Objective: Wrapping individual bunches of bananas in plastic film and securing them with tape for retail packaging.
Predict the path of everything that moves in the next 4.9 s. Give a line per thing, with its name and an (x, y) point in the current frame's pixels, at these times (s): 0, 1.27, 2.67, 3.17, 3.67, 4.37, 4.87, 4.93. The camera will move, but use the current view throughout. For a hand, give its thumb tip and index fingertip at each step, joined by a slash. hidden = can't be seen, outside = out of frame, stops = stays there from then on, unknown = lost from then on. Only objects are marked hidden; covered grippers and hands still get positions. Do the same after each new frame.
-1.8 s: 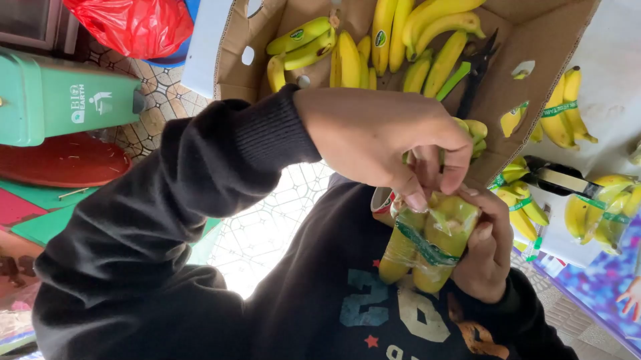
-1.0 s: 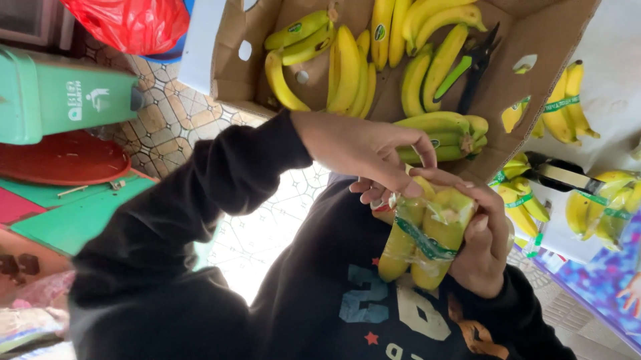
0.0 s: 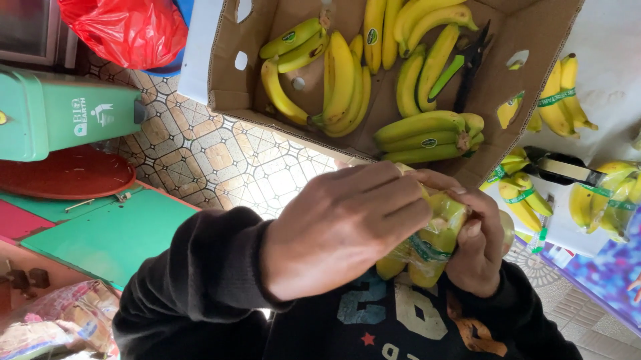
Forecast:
film-wrapped banana bunch with green tape: (433, 236) (448, 261) (464, 233) (482, 223) (484, 213) (472, 222) (515, 167) (522, 158)
left hand: (405, 203)/(410, 216) (418, 274)/(421, 239) (436, 234)/(432, 234) (427, 236)/(436, 219) (323, 157)/(330, 146) (486, 228)/(498, 164) (474, 209)/(479, 170) (476, 248)/(497, 186)
right hand: (474, 230)/(452, 197) (456, 280)/(482, 278) (470, 255)/(497, 244) (499, 246)/(528, 233) (511, 227)/(544, 212) (524, 219)/(500, 180) (590, 126)/(556, 91) (604, 121)/(553, 87)

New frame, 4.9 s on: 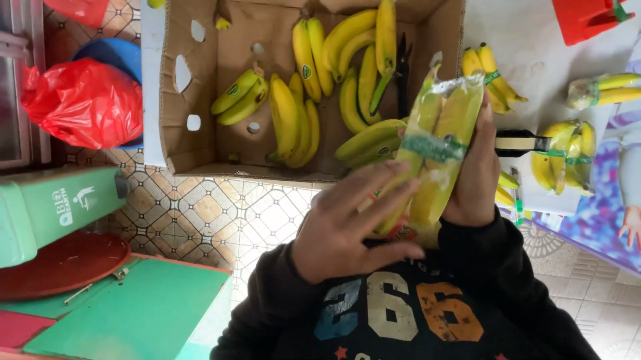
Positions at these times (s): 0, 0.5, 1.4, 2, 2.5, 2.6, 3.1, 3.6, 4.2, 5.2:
film-wrapped banana bunch with green tape: (434, 155) (423, 134) (434, 129) (446, 141) (445, 140) (436, 139) (424, 128) (430, 132) (433, 132) (439, 134)
left hand: (419, 245)/(414, 187) (420, 196)/(409, 193) (427, 181)/(420, 185) (401, 223)/(407, 210) (398, 219)/(403, 209) (410, 208)/(405, 198) (403, 170)/(385, 149) (381, 158)/(378, 161) (363, 154)/(361, 162) (350, 156)/(356, 158)
right hand: (488, 108)/(447, 86) (467, 108)/(411, 99) (475, 112)/(418, 100) (498, 110)/(433, 105) (492, 112)/(426, 106) (480, 114)/(419, 105) (480, 107)/(434, 97) (488, 113)/(441, 104) (494, 110)/(446, 105) (508, 123)/(472, 87)

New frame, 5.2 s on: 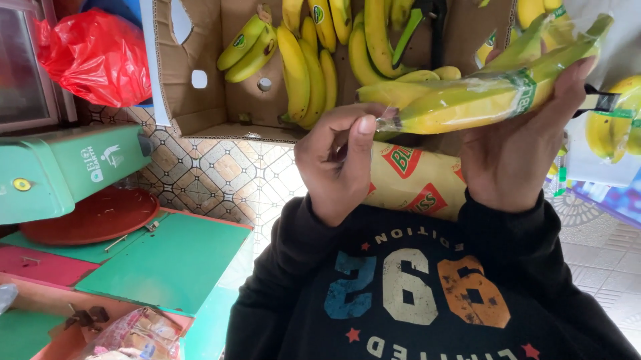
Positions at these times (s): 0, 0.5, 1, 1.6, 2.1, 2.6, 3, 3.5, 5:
film-wrapped banana bunch with green tape: (486, 92) (472, 89) (460, 100) (476, 94) (453, 110) (435, 143) (424, 159) (445, 164) (510, 152)
left hand: (368, 121)/(375, 123) (371, 115)/(370, 107) (376, 131)/(357, 113) (422, 136)/(403, 143) (416, 152)/(416, 163) (386, 209)/(392, 209) (362, 248)/(371, 247) (369, 251)/(368, 225) (394, 216)/(394, 215)
right hand: (589, 75)/(538, 24) (567, 70)/(495, 50) (541, 72)/(484, 51) (470, 85)/(442, 80) (508, 78)/(457, 81) (503, 86)/(437, 83) (500, 94)/(419, 89) (511, 88)/(428, 71) (546, 128)/(614, 96)

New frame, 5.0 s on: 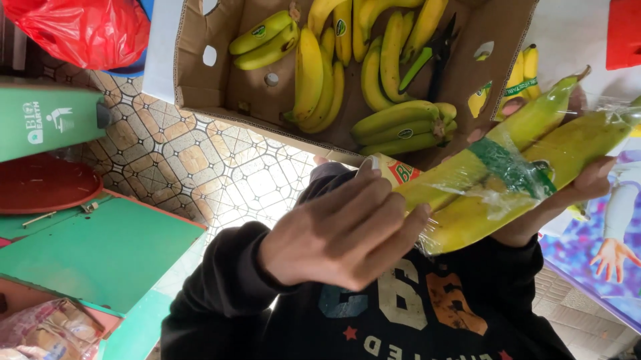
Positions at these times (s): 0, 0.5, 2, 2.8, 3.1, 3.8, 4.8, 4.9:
film-wrapped banana bunch with green tape: (516, 172) (548, 171) (544, 169) (498, 145) (497, 143) (494, 139) (489, 149) (489, 146)
left hand: (413, 213)/(418, 209) (453, 222)/(463, 211) (443, 220)/(441, 216) (443, 182)/(440, 183) (417, 172)/(421, 173) (433, 173)/(423, 172) (430, 178)/(436, 162) (416, 166)/(431, 148)
right hand: (535, 163)/(592, 145) outside/(623, 91) outside/(600, 86) (578, 120)/(521, 97) (568, 130)/(541, 99) (571, 127)/(532, 92) (563, 127)/(514, 81) (564, 128)/(519, 87)

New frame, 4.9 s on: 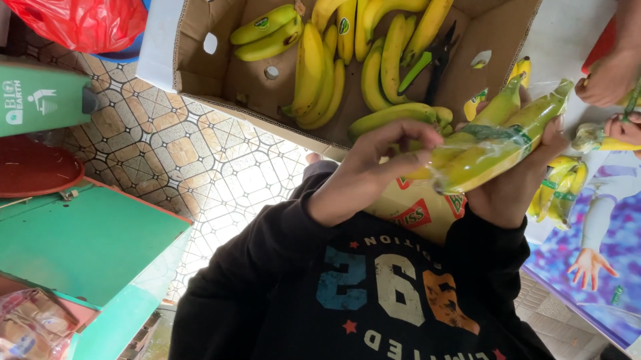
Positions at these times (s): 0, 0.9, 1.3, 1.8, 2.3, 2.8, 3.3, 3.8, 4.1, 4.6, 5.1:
film-wrapped banana bunch with green tape: (491, 143) (493, 137) (497, 137) (486, 135) (480, 135) (471, 142) (460, 155) (497, 185) (505, 196) (500, 193) (497, 189)
left hand: (420, 158)/(435, 141) (469, 161)/(498, 166) (472, 166)/(467, 158) (445, 145)/(463, 146) (457, 152)/(476, 152) (447, 172)/(447, 177) (396, 187)/(410, 191) (367, 243)/(384, 241) (364, 255)/(378, 255) (398, 237)/(403, 223) (404, 226)/(398, 217)
right hand: (563, 129)/(519, 89) (451, 132)/(460, 117) (447, 140)/(449, 139) (500, 127)/(467, 113) (507, 134)/(475, 124) (489, 133)/(463, 133) (518, 135)/(470, 114) (535, 173)/(475, 122) (566, 182)/(510, 129) (582, 184)/(525, 128) (585, 194)/(520, 132)

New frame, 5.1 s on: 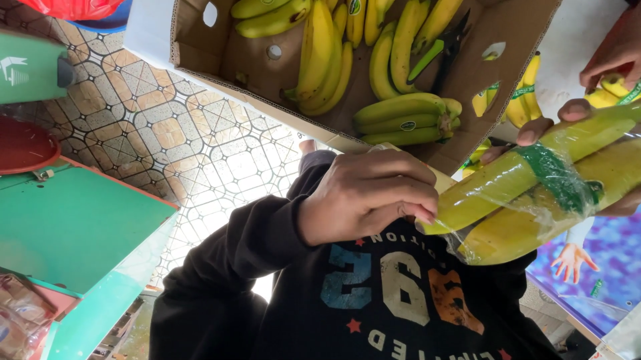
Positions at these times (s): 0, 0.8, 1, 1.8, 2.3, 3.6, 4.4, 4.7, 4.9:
film-wrapped banana bunch with green tape: (541, 185) (565, 177) (557, 163) (542, 142) (561, 146) (602, 208) (496, 244) (513, 222) (517, 226)
roll of plastic cling film: (421, 175) (421, 175) (421, 175) (421, 175) (421, 175) (421, 175) (455, 201) (468, 188) (472, 193)
left hand: (439, 221)/(434, 211) (450, 232)/(452, 207) (449, 195)/(452, 171) (466, 170)/(471, 173) (455, 162)/(453, 155) (524, 133)/(525, 124) (435, 193)/(460, 179) (459, 221)/(463, 174) (470, 205)/(473, 185)
right hand: (630, 193)/(561, 125) (639, 167)/(576, 117) (605, 147)/(553, 78) (605, 162)/(579, 106) (631, 165)/(603, 104) outside (516, 239)/(504, 209) (540, 220)/(530, 185) (550, 227)/(527, 199)

